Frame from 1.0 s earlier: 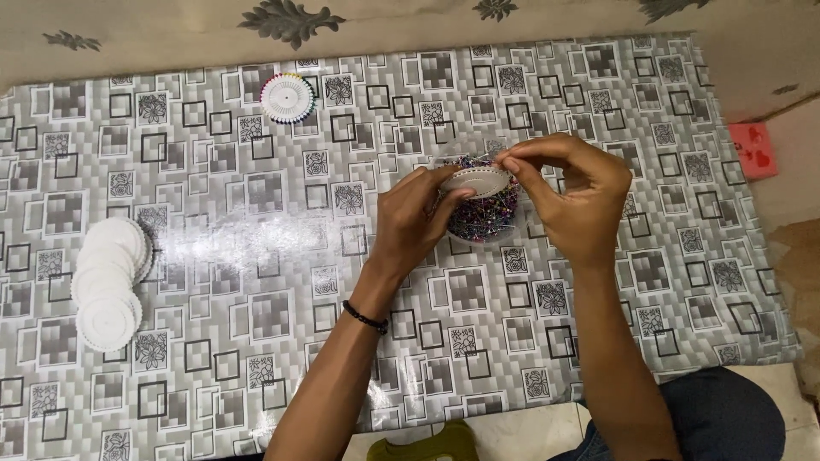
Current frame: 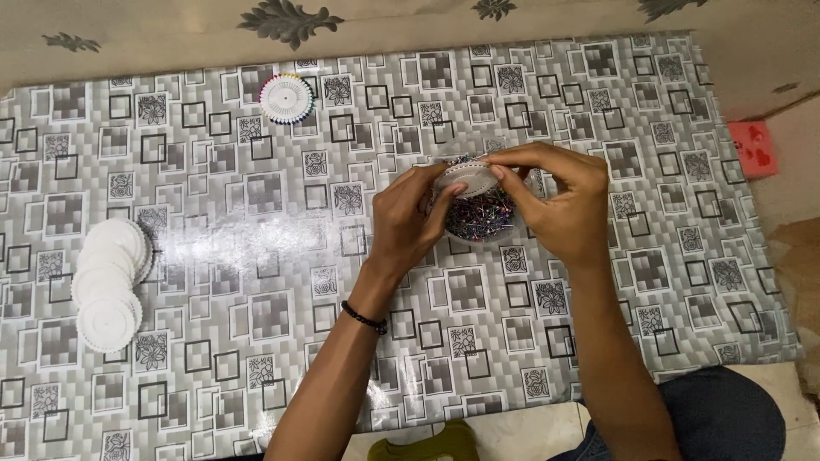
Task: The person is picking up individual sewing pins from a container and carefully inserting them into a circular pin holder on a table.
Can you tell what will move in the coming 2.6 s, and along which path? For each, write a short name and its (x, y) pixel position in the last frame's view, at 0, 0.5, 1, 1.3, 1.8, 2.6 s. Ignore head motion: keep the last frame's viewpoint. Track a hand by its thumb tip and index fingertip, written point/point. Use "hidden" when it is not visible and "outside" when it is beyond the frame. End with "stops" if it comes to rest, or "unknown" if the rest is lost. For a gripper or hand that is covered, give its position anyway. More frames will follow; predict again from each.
white circular pin holder: (466, 179) (436, 153) (438, 155) (440, 153) (452, 163) (484, 190)
sewing pin: hidden hidden hidden hidden (499, 192) (503, 164)
left hand: (461, 185)/(453, 168) (427, 163)/(419, 152) (432, 162)/(424, 152) (432, 161)/(425, 151) (451, 167)/(443, 131) (480, 199)/(472, 181)
right hand: (494, 169)/(486, 159) (523, 204)/(517, 195) (499, 229)/(490, 223) (495, 229)/(491, 222) (502, 194)/(505, 190) (507, 161)/(512, 151)

